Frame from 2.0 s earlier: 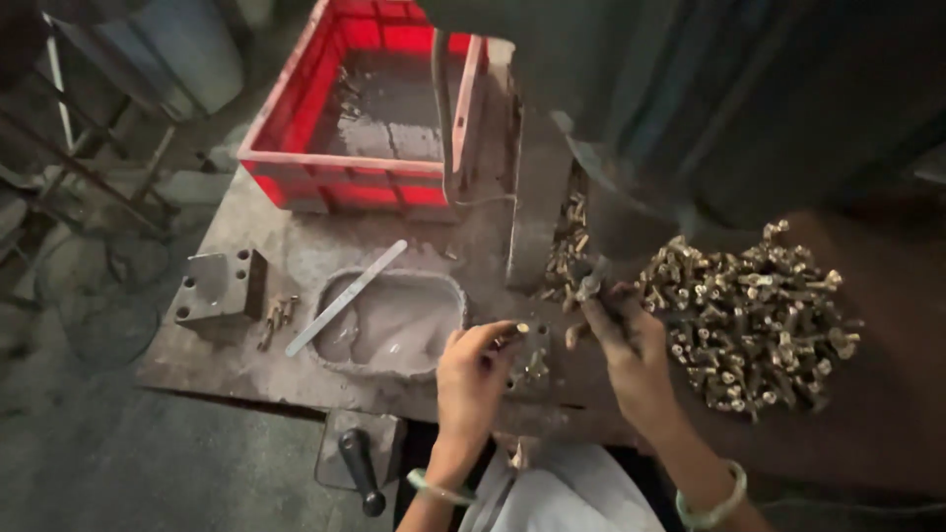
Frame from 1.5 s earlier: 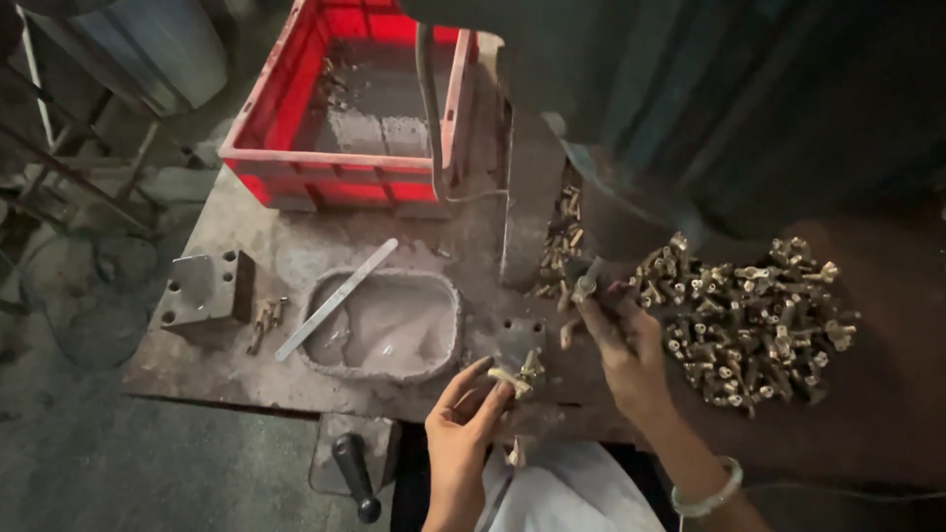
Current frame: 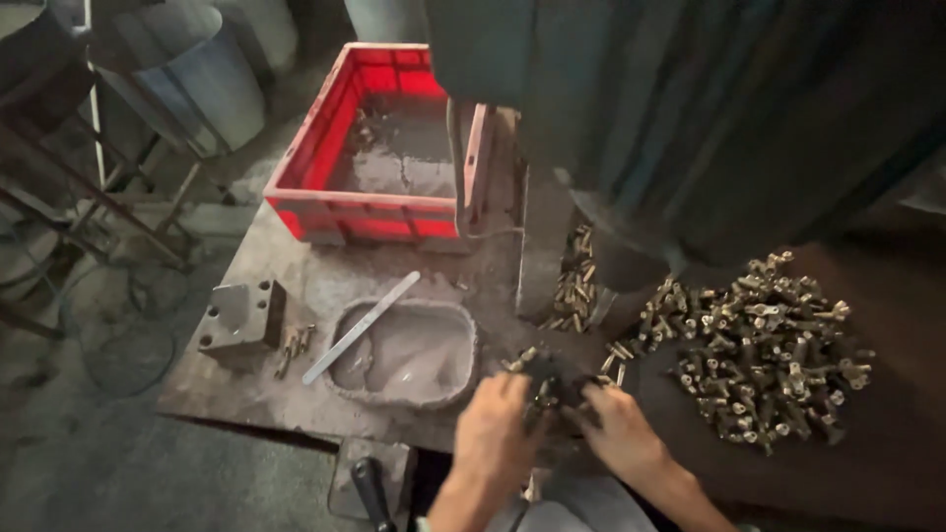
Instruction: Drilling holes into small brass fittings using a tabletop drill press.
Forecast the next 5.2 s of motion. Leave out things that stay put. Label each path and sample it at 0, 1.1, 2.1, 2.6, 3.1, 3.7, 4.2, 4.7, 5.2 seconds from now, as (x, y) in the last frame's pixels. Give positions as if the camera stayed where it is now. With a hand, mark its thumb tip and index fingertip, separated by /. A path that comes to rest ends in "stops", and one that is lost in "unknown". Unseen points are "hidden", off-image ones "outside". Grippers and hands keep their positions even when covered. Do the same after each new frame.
small brass fitting: (520, 359) (520, 359) (520, 359) (520, 359) (520, 359) (520, 359) (520, 359) (514, 348) (522, 409)
small brass fitting: (545, 393) (576, 326) (598, 312) (592, 314) (600, 324) (591, 323) (595, 321) (599, 316) (597, 329)
left hand: (546, 412)/(527, 384) (664, 424)/(677, 386) (534, 421)/(541, 369) (607, 442)/(620, 408) (444, 396)/(449, 389) (509, 435)/(505, 423) (511, 405)/(505, 392) (516, 370)/(510, 347) (519, 417)/(506, 388)
right hand: (571, 413)/(583, 398) (585, 348)/(589, 331) (606, 331)/(588, 323) (593, 338)/(590, 335) (599, 344)/(591, 338) stops

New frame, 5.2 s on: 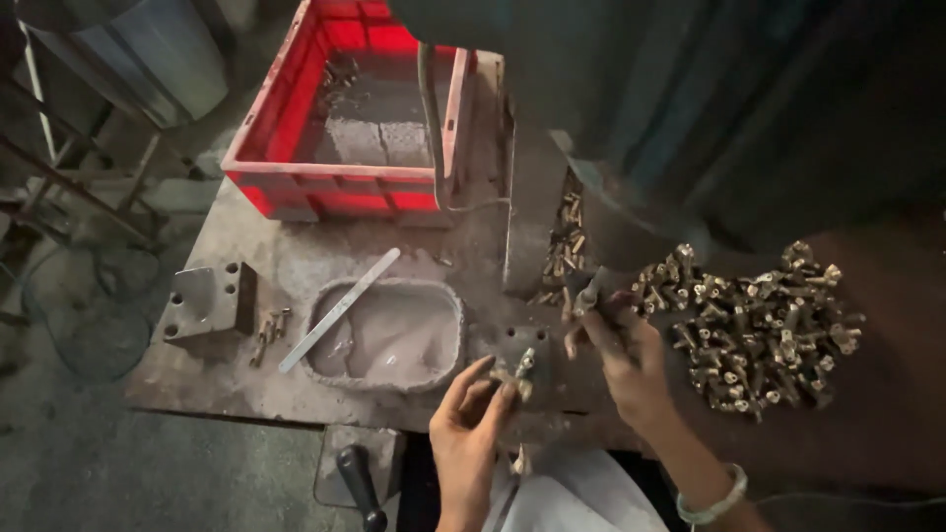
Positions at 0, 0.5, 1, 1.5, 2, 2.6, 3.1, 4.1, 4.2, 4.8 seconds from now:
small brass fitting: (510, 381) (482, 323) (453, 261) hidden hidden hidden hidden hidden hidden hidden
small brass fitting: (585, 297) (572, 333) (489, 335) (489, 335) (489, 335) (489, 335) (489, 335) (489, 335) (489, 335) (497, 362)
small brass fitting: (526, 362) (526, 362) (526, 362) (573, 302) (576, 291) (573, 283) (587, 288) (577, 288) (574, 294) (573, 284)
left hand: (507, 390)/(493, 361) (509, 346)/(521, 309) (414, 331)/(417, 306) (567, 323)/(562, 292) (639, 398)/(640, 384) (556, 381)/(551, 344) (486, 391)/(499, 366) (504, 404)/(497, 397) (503, 397)/(493, 385) (487, 356)/(490, 332)
right hand: (588, 311)/(576, 303) (581, 345)/(576, 320) (585, 404)/(563, 377) (578, 329)/(570, 315) (570, 322)/(565, 314) (591, 304)/(572, 285) (590, 313)/(575, 310) (585, 308)/(570, 303) stops

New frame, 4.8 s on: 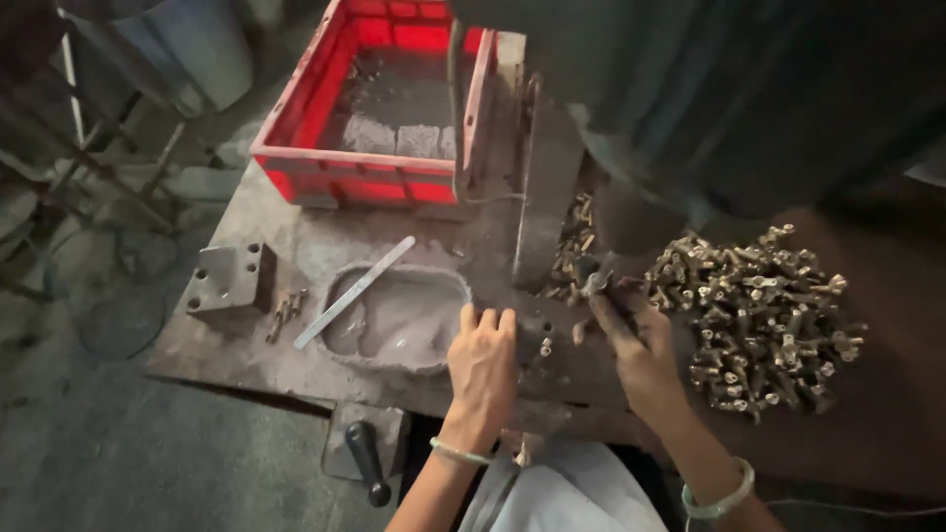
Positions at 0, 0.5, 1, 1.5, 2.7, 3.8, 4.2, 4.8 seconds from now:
small brass fitting: (513, 357) (518, 381) (601, 311) hidden hidden hidden hidden hidden
small brass fitting: (596, 282) (602, 287) (592, 289) (513, 329) stops
small brass fitting: (545, 346) (545, 346) (545, 346) (545, 346) (604, 284) (604, 284) (606, 283) (597, 290)
small brass fitting: hidden hidden hidden hidden hidden (617, 373) (570, 369) (515, 362)
left hand: (503, 351)/(507, 328) (515, 390)/(503, 362) (568, 320)/(553, 267) (548, 412)/(550, 387) (631, 377)/(625, 347) (611, 373)/(613, 360) (555, 398)/(569, 366) (595, 352)/(601, 341)
right hand: (602, 306)/(590, 300) (600, 307)/(587, 301) (611, 324)/(602, 310) (592, 430)/(598, 404) (586, 308)/(580, 302) (605, 307)/(588, 290) (603, 308)/(585, 295) (600, 309)/(584, 301)

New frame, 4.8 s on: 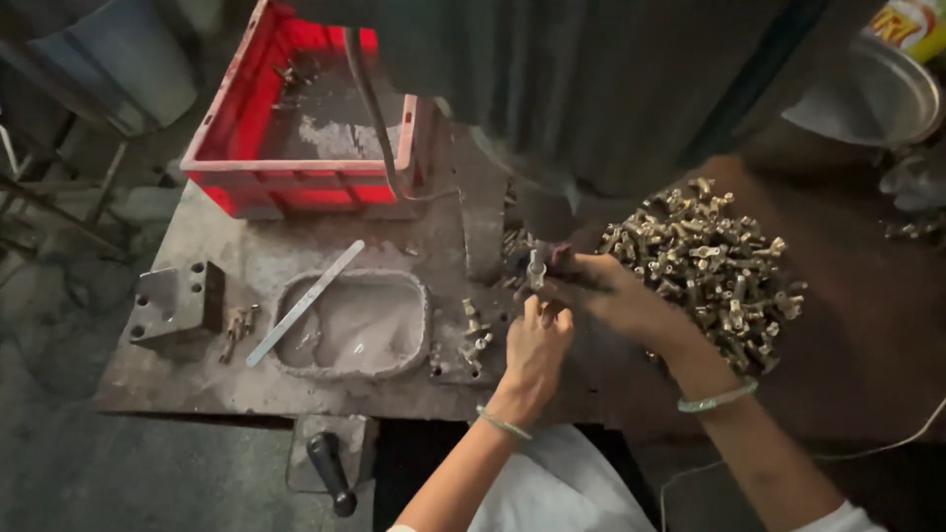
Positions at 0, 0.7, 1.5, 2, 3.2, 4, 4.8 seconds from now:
small brass fitting: (473, 318) (473, 318) (473, 318) (464, 302) hidden (277, 100) hidden
small brass fitting: (535, 269) (545, 272) (540, 270) (545, 261) (529, 289) (460, 324) (460, 324)
small brass fitting: (476, 349) (476, 349) (476, 349) hidden hidden hidden (536, 281)
left hand: (553, 332)/(558, 321) (396, 360)/(398, 354) (456, 384)/(449, 368) (477, 307)/(458, 308) (505, 340)/(525, 292) (405, 341)/(406, 301) (581, 371)/(589, 357)
right hand: (550, 289)/(534, 282) (544, 292)/(533, 283) (541, 288)/(532, 282) (542, 285)/(531, 279) (553, 320)/(544, 299) (518, 373)/(511, 359) (534, 298)/(533, 288)

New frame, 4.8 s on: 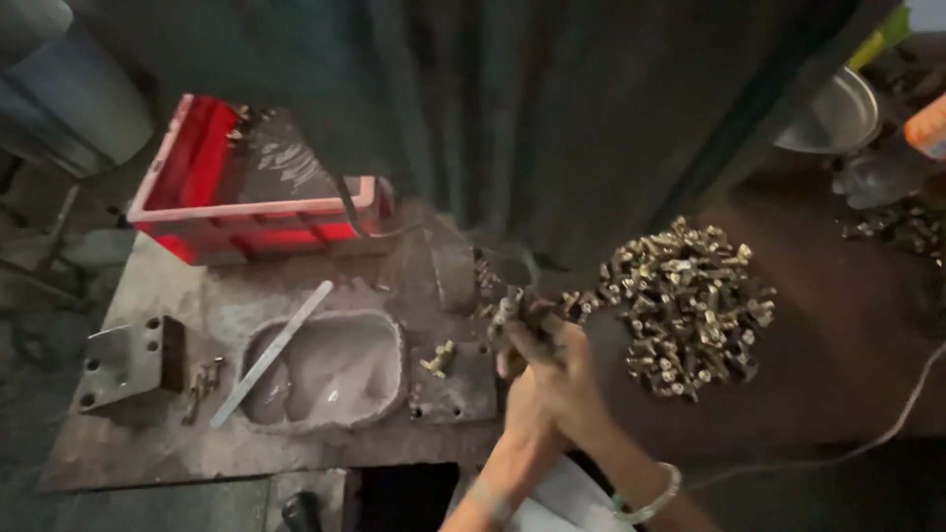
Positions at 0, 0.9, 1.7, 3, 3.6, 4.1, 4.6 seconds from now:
small brass fitting: (507, 309) (499, 311) (494, 294) (511, 303) stops
small brass fitting: hidden (583, 323) (449, 381) stops
left hand: (561, 393)/(567, 378) (541, 347)/(553, 321) (516, 361)/(527, 336) (373, 393)/(381, 381) (431, 428)/(424, 413) (437, 407)/(421, 396) (447, 369)/(435, 352)

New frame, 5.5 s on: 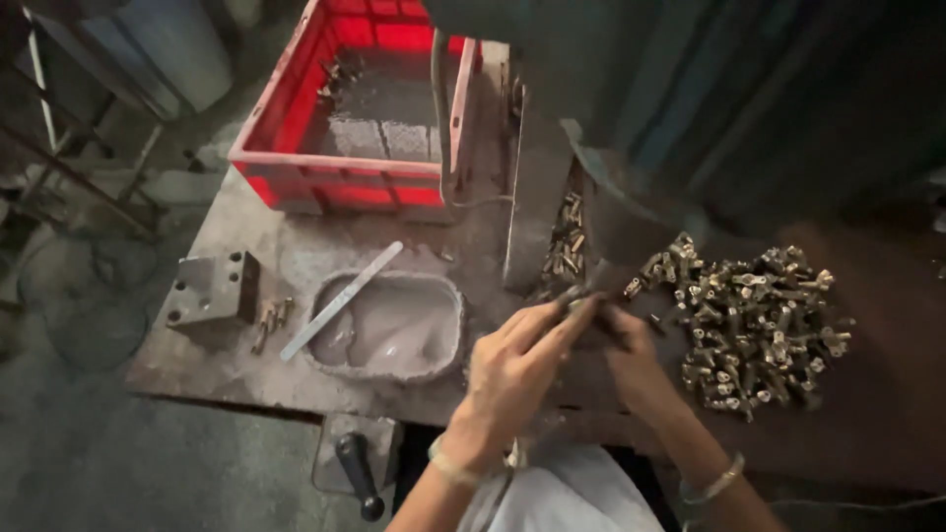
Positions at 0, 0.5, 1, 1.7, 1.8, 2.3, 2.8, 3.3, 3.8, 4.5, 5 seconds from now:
small brass fitting: (573, 296) (498, 325) (498, 325) (498, 325) (498, 325) (498, 325) (498, 325) (498, 325) (498, 325) (498, 325) hidden
small brass fitting: (516, 357) (516, 357) (544, 343) (581, 283) (572, 290) (589, 277) (588, 276) (582, 282) (589, 285) (587, 282) (585, 278)
small brass fitting: hidden hidden hidden hidden hidden (632, 393) (566, 367) (518, 349) stops
left hand: (563, 336)/(593, 300) (503, 441)/(509, 432) (556, 354)/(543, 323) (631, 391)/(624, 363) (642, 392)/(637, 368) (609, 417)/(612, 380) (518, 368)/(526, 349) (531, 401)/(535, 375) (439, 363)/(440, 354) (509, 393)/(504, 382) (495, 336)/(493, 323)
right hand: (590, 330)/(583, 315) (588, 433)/(565, 407) (564, 359)/(558, 336) (576, 307)/(587, 300) (578, 308)/(607, 297) (594, 299)/(578, 289) (596, 298)/(580, 289) (579, 301)/(571, 301) (582, 312)/(573, 297) (587, 305)/(579, 300) (585, 300)/(571, 297)

